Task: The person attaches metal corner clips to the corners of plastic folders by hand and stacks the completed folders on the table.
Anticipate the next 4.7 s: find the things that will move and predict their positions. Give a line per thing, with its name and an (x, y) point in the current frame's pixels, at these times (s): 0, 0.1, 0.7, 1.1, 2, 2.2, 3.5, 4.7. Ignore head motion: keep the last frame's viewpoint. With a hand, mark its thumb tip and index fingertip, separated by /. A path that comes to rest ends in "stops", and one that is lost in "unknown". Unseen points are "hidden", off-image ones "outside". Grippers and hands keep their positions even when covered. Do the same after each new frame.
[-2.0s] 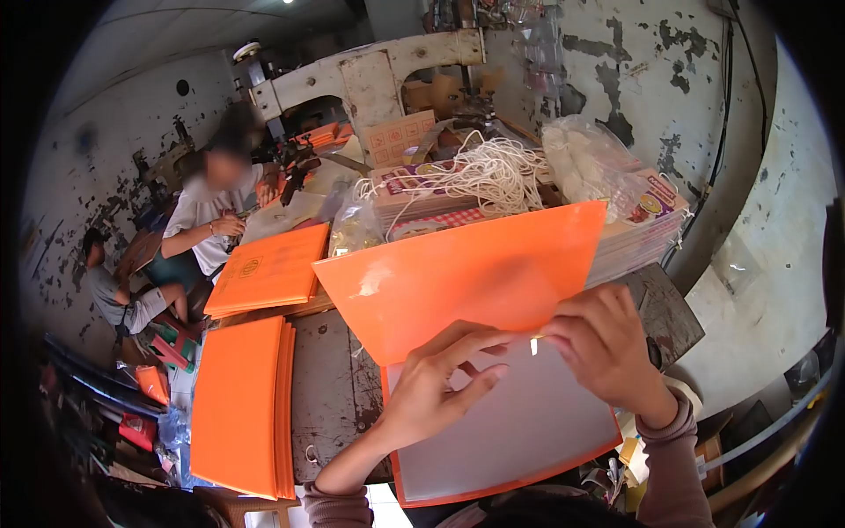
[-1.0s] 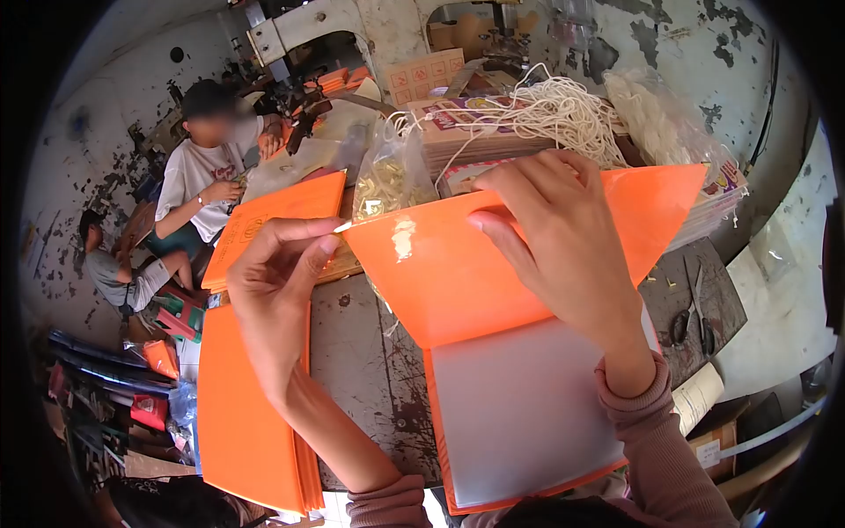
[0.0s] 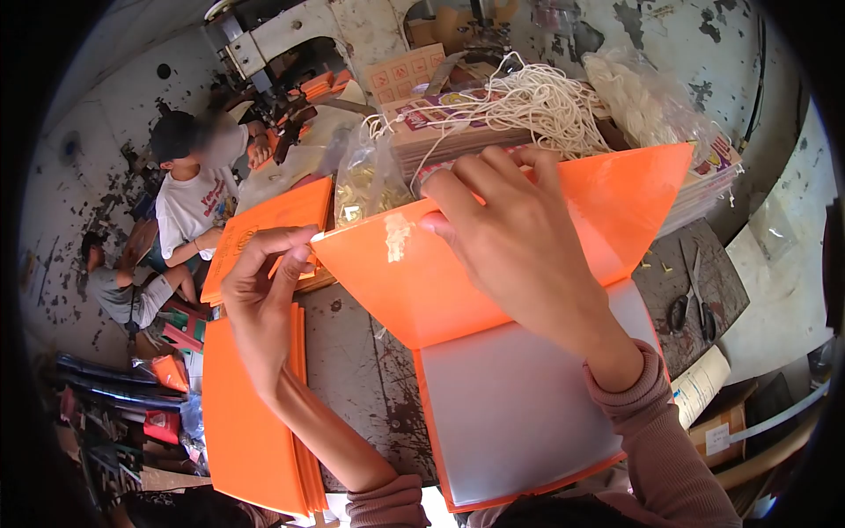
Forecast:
orange plastic folder with clear sleeves: (515, 321) (516, 320) (523, 320) (528, 319) (530, 320) (531, 325) (597, 341) (564, 331)
gold metal corner clip: (317, 239) (313, 245) (324, 241) (322, 239) (312, 245) (312, 245) (395, 507) (395, 507)
left hand: (304, 250)/(307, 235) (301, 253)/(303, 241) (309, 255)/(311, 247) (307, 256)/(306, 240) (309, 252)/(321, 241) (297, 261)/(319, 226) (242, 263)/(246, 207) (504, 498)/(506, 495)
right hand: (441, 219)/(444, 192) (440, 222)/(445, 198) (432, 218)/(441, 204) (430, 219)/(442, 205) (427, 218)/(436, 203) (426, 218)/(436, 203) (775, 164)/(779, 136) (670, 272)/(672, 265)

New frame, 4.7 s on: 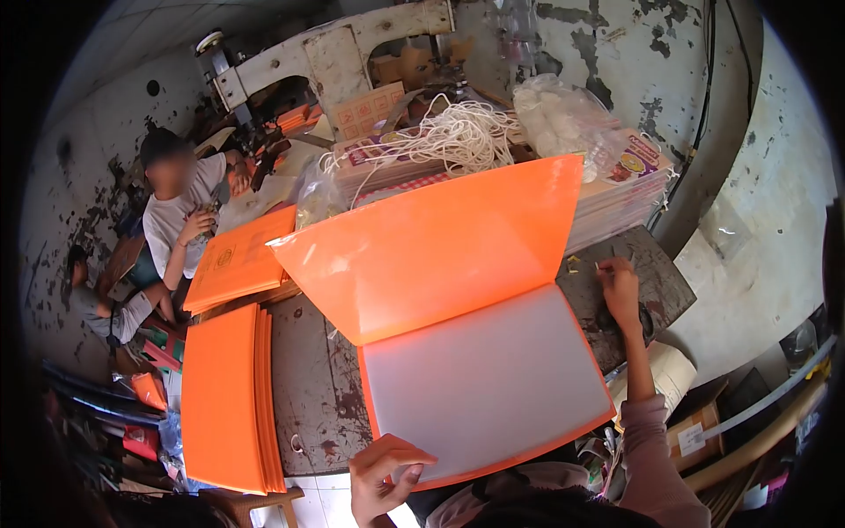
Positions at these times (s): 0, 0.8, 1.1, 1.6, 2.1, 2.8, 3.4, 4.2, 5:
orange plastic folder with clear sleeves: (459, 314) (488, 376) (488, 376) (480, 374) (457, 315) (459, 322) (467, 318) (462, 314) (459, 314)
gold metal corner clip: (598, 268) (520, 430) (518, 431) (533, 428) (544, 388) (622, 385) (622, 403) (616, 409) (616, 412)
left hand: (420, 462)/(424, 462) (496, 438)/(496, 423) (496, 438)/(498, 421) (485, 430)/(487, 410) (399, 352)/(347, 299) (334, 331)/(285, 290) (335, 336)/(296, 295) (357, 321)/(301, 307) (355, 320)/(300, 308)
right hand: (600, 275)/(601, 269) (521, 438)/(518, 420) (523, 438)/(520, 417) (538, 438)/(535, 418) (549, 399)/(548, 380) (627, 388)/(627, 382) (624, 411)/(621, 396) (615, 416)/(617, 408) (608, 422)/(616, 406)

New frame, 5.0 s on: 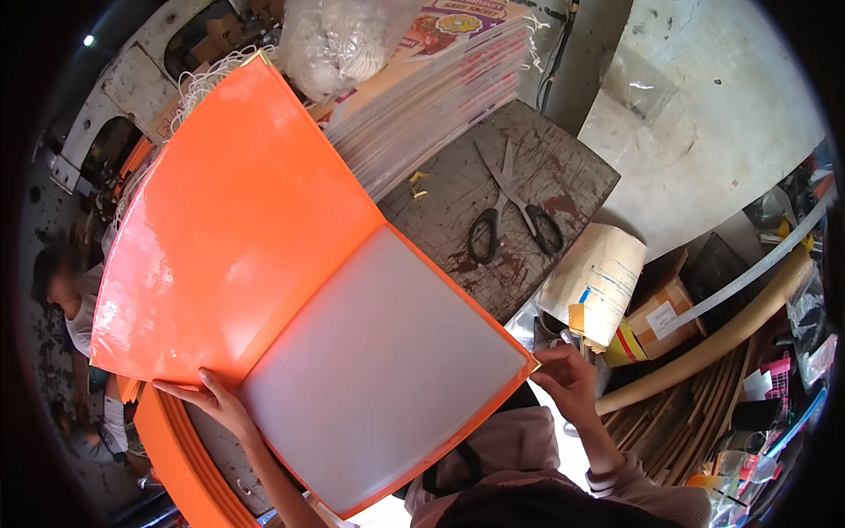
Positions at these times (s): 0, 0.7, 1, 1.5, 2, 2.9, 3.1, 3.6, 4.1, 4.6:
orange plastic folder with clear sleeves: (306, 301) (307, 305) (305, 309) (288, 322) (292, 319) (279, 340) stops
gold metal corner clip: (420, 194) (420, 194) (420, 194) (400, 305) (349, 513) stops
left hand: (196, 370)/(155, 381) (198, 371)/(157, 383) (208, 372)/(163, 382) (207, 373)/(162, 377) (210, 374)/(163, 379) stops
right hand: (531, 381)/(535, 358) (549, 346)/(550, 332) (433, 205)/(431, 195) (412, 314)/(406, 302) (362, 519)/(337, 509) (349, 527)/(351, 518) (354, 526)/(357, 508) (352, 526)/(351, 504) (353, 527)/(350, 507) (346, 522)/(346, 501)

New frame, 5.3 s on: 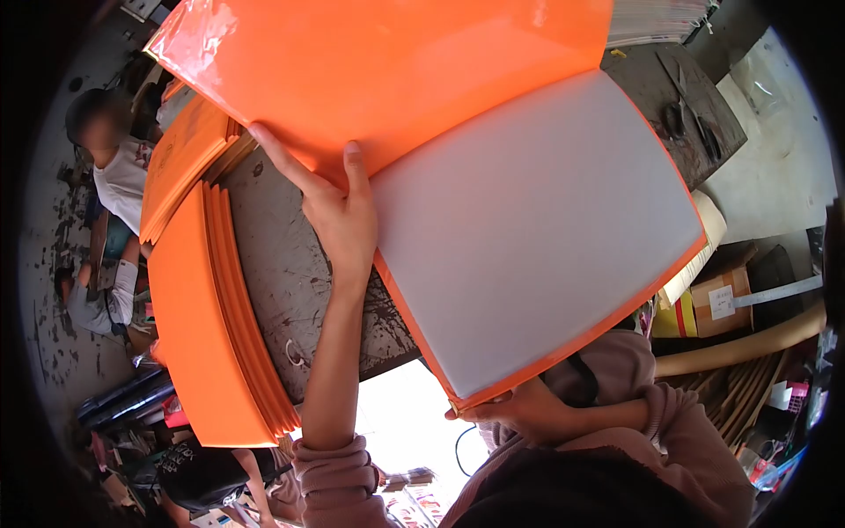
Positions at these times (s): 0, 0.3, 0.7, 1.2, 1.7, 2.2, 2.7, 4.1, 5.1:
left hand: (350, 147)/(247, 131) (291, 177)/(253, 155) (418, 410)/(429, 404) (459, 407)/(446, 411) (460, 408)/(446, 410) (460, 411)/(443, 420) (450, 414)/(444, 402) (463, 406)/(432, 390) (467, 414)/(398, 389)
right hand: (465, 417)/(456, 391) (489, 383)/(461, 379) (481, 385)/(474, 383) (489, 377)/(485, 378) (490, 377)/(489, 382) (489, 378)/(479, 382) (485, 375)/(482, 380) (615, 284)/(597, 273) (614, 331)/(605, 310)

